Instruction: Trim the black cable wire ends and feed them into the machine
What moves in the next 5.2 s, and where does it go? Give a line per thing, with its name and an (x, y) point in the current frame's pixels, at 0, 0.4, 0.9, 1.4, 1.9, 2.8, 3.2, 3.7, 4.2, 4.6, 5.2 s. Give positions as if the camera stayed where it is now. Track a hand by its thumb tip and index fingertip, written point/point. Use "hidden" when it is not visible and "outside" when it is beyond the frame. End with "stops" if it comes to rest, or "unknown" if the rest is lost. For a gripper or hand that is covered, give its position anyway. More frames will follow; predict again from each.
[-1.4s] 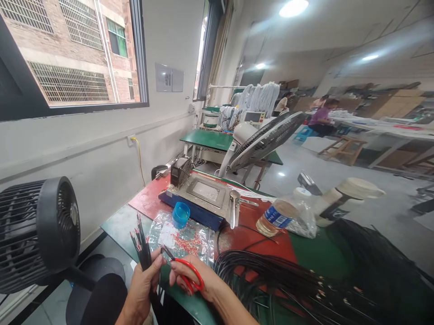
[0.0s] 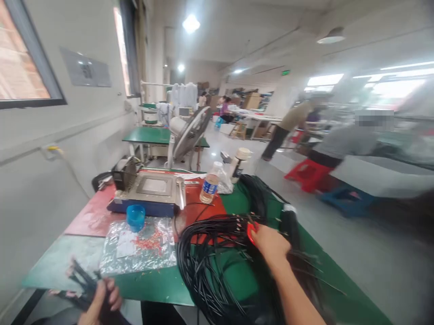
red-handled scissors: (252, 231) (159, 248) (149, 255) (148, 258) (144, 274) (154, 254) (157, 257) (157, 260) (155, 268) (156, 260) (158, 255)
small bundle of black cables: (88, 293) (96, 300) (109, 288) (109, 289) (103, 292) (115, 281) (128, 280) (110, 280) (113, 274) (115, 269) (126, 273)
left hand: (109, 275)/(109, 282) (118, 283)/(119, 287) (130, 276)/(134, 289) (131, 275)/(134, 278) (122, 276)/(125, 279) (135, 270)/(139, 272) (147, 270)/(149, 287) (129, 265)/(133, 277) (135, 258)/(135, 269) (134, 256)/(138, 261) (147, 264)/(147, 276)
right hand: (253, 228)/(255, 236) (142, 255)/(148, 260) (131, 262)/(133, 268) (131, 262)/(134, 273) (145, 269)/(148, 266) (143, 267)/(141, 262) (145, 260)/(151, 267) (146, 275)/(148, 271) (146, 274)/(164, 268) (145, 269)/(161, 271) (147, 258)/(155, 270)

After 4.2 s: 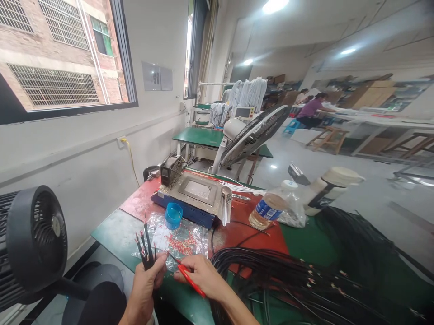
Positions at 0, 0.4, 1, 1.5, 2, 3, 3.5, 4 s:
red-handled scissors: (184, 273) (186, 265) (189, 262) (188, 267) (186, 266) (188, 262) stops
small bundle of black cables: (148, 257) (150, 254) (158, 263) (160, 267) stops
left hand: (168, 253)/(166, 263) (167, 251)/(169, 256) (177, 265)/(176, 277) (175, 267)/(179, 279) (173, 264)/(175, 278) (171, 264)/(175, 280) (172, 265)/(176, 283) (173, 267)/(176, 287)
right hand: (175, 274)/(194, 278) (175, 268)/(189, 278) (178, 260)/(184, 274) (176, 258)/(181, 278) (174, 268)/(181, 280) (178, 260)/(179, 274) stops

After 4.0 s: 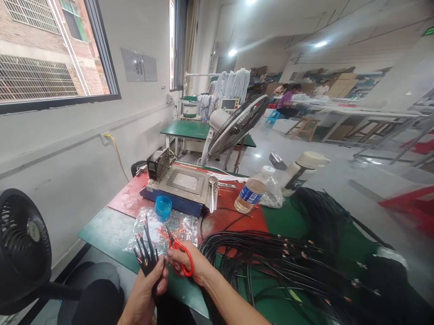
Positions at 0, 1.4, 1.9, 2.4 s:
red-handled scissors: (178, 251) (161, 276) (173, 242) hidden
small bundle of black cables: (149, 260) (138, 265) (126, 262) (140, 255)
single black cable: hidden (150, 271) (173, 278) hidden
left hand: (163, 257)/(167, 275) (153, 255)/(154, 257) (141, 252)/(149, 251) (149, 251)/(157, 255)
right hand: (168, 251)/(173, 264) (158, 276)/(153, 272) (166, 238)/(163, 235) unknown

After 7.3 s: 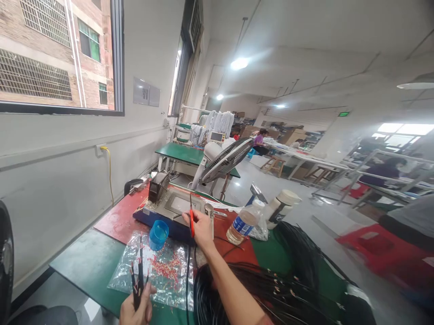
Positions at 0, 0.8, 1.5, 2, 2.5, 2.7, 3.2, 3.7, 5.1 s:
red-handled scissors: (192, 219) (176, 259) (162, 317) (165, 318) (188, 242) (178, 241) (178, 239) (190, 210) (188, 209)
small bundle of black cables: (138, 286) (132, 293) (131, 299) (132, 296) (136, 293) (137, 292) stops
single black cable: (188, 275) (172, 298) (152, 308) (154, 308) (186, 297) (171, 290) (169, 288) (192, 266) (190, 264)
left hand: (153, 283)/(155, 295) (150, 285)/(153, 287) (156, 291)/(157, 293) (161, 291)/(156, 298) unknown
right hand: (184, 213)/(182, 216) (175, 252)/(171, 253) (162, 324)/(155, 315) outside/(158, 315) (177, 239)/(178, 245) (171, 234)/(173, 240) (172, 231)/(175, 240) (185, 203)/(191, 214) (184, 203)/(189, 214)

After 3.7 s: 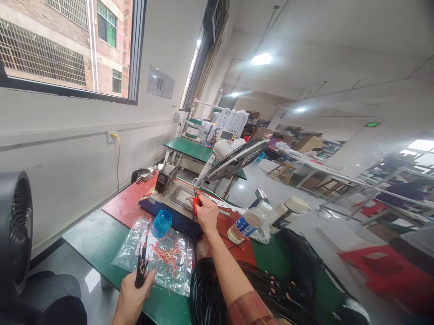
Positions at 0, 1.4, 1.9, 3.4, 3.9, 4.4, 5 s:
red-handled scissors: (196, 203) (193, 202) (193, 201) (192, 201) (192, 201) (186, 222) (176, 240)
single black cable: (193, 255) (192, 253) (191, 253) (191, 255) (192, 256) (177, 273) (167, 281)
left hand: (156, 270)/(147, 289) (157, 268)/(146, 289) (156, 269)/(147, 289) (156, 270)/(147, 288) (156, 269)/(147, 288) (154, 266)/(149, 287) (150, 263)/(154, 271)
right hand: (192, 196)/(196, 206) (190, 196)/(194, 206) (190, 196)/(194, 207) (190, 196)/(194, 207) (191, 197)/(195, 207) (180, 215)/(182, 224) (174, 235)/(174, 243)

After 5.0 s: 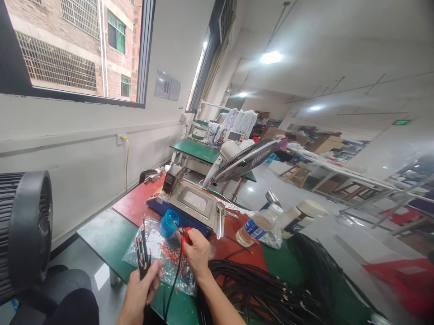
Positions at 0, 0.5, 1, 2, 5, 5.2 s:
red-handled scissors: (184, 239) (166, 283) (177, 269) (178, 268) (195, 255) (186, 266)
small bundle of black cables: (144, 261) (142, 259) (139, 262) (146, 265) (147, 283) (156, 272)
single black cable: (175, 278) (158, 283) (153, 279) (158, 287) (173, 279) hidden
left hand: (159, 259)/(162, 269) (162, 261)/(161, 270) (156, 261)/(155, 272) (162, 269)/(164, 278) (172, 288)/(167, 281) (176, 278)/(173, 282)
right hand: (182, 234)/(182, 242) (164, 286)/(159, 282) (172, 271)/(171, 264) (181, 261)/(182, 268) (181, 255)/(180, 259) (174, 273)/(176, 272)

